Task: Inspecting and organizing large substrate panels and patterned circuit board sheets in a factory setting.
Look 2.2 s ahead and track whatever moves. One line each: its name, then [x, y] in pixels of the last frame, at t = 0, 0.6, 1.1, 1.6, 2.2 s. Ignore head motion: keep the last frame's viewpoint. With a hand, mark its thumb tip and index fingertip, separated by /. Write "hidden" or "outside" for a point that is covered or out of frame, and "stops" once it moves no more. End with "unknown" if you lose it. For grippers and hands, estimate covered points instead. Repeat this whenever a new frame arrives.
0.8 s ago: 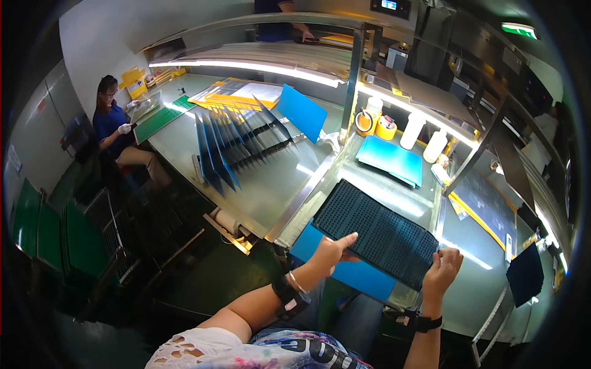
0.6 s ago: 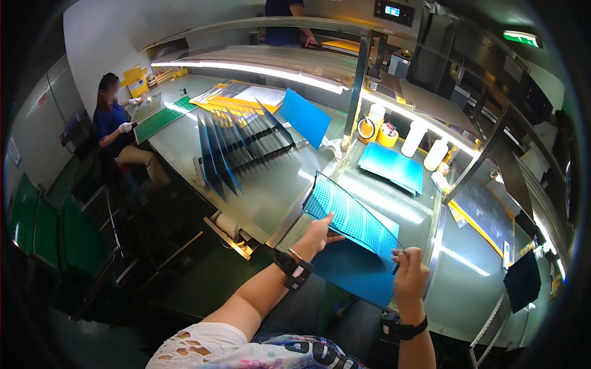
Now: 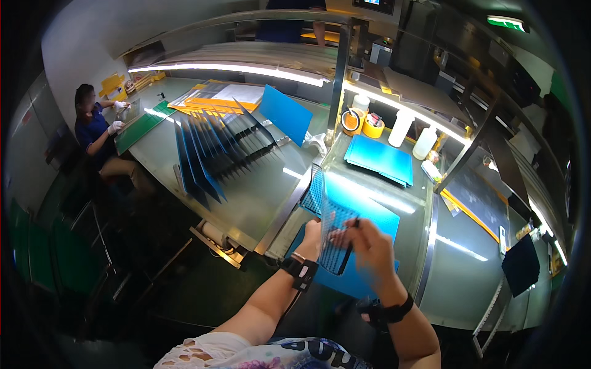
black patterned circuit film sheet: [331, 221] [345, 263] stops
left hand: [332, 213]/[331, 215] [275, 235]/[301, 251] [286, 263]/[290, 263] [283, 259]/[283, 260] [284, 261]/[278, 259]
right hand: [358, 229]/[358, 219] [405, 267]/[399, 268] [381, 306]/[379, 307] [377, 303]/[385, 306] [380, 304]/[388, 309]

